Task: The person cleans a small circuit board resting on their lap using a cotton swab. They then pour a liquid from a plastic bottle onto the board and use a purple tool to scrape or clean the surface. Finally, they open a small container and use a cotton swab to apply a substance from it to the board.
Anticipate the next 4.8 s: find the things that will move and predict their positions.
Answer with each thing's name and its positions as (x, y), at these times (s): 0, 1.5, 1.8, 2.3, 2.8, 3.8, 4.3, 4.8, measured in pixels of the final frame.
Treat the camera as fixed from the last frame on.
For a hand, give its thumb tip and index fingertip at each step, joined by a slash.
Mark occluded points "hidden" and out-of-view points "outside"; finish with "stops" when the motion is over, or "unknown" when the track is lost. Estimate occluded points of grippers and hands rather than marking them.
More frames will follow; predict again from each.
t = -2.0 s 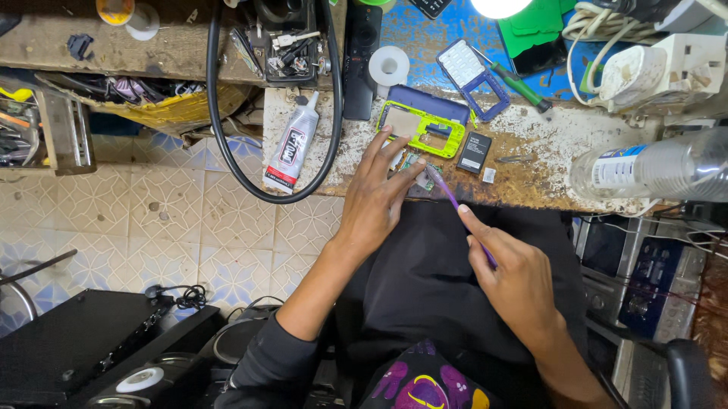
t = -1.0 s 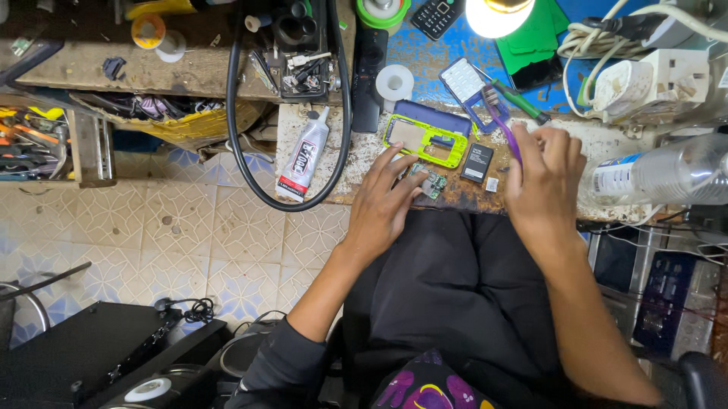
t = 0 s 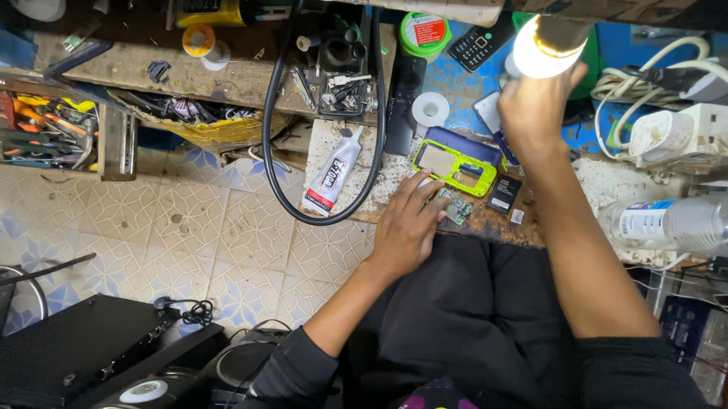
small tub of yellow paste: (423, 50) (500, 266) (499, 272) (494, 268) (521, 275) (514, 258) stops
round green lid: (424, 32) (510, 261) (508, 263) (501, 256) (546, 237) (573, 193) stops
thin wooden swab stick: hidden hidden hidden hidden (514, 274) (499, 263) (498, 264) (511, 257)
left hand: (441, 210)/(448, 200) (510, 297)/(504, 235) (514, 294)/(509, 258) (520, 291)/(506, 255) (526, 307)/(517, 244) (505, 272)/(513, 221) stops
right hand: (519, 88)/(521, 47) (476, 279)/(498, 222) (491, 286)/(488, 238) (488, 275)/(484, 228) (578, 232)/(540, 229) (513, 283)/(516, 280) (500, 278)/(508, 282) (529, 270)/(537, 278)

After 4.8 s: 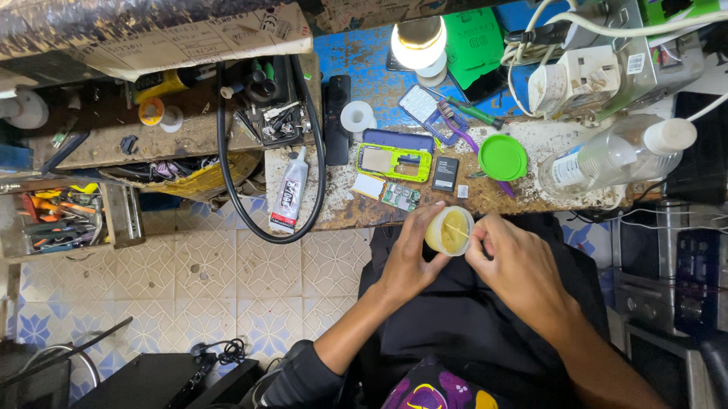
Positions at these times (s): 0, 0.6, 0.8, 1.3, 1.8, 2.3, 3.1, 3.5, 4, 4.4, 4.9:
small tub of yellow paste: (449, 231) (443, 225) (443, 225) (445, 226) (415, 230) (346, 214) (359, 209) stops
thin wooden swab stick: (457, 231) (457, 225) (456, 219) (458, 224) (488, 210) (424, 210) stops
left hand: (452, 247)/(444, 200) (457, 248)/(434, 195) (459, 247)/(434, 194) (460, 249)/(434, 194) (442, 252)/(396, 205) (387, 226)/(330, 196) (395, 220)/(340, 193) stops
right hand: (476, 238)/(484, 244) (467, 229)/(458, 223) (467, 223)/(458, 220) (473, 226)/(468, 228) (512, 213)/(512, 209) (438, 213)/(439, 210) (435, 213)/(432, 213) (435, 215)/(434, 217) (438, 212)/(438, 214) stops

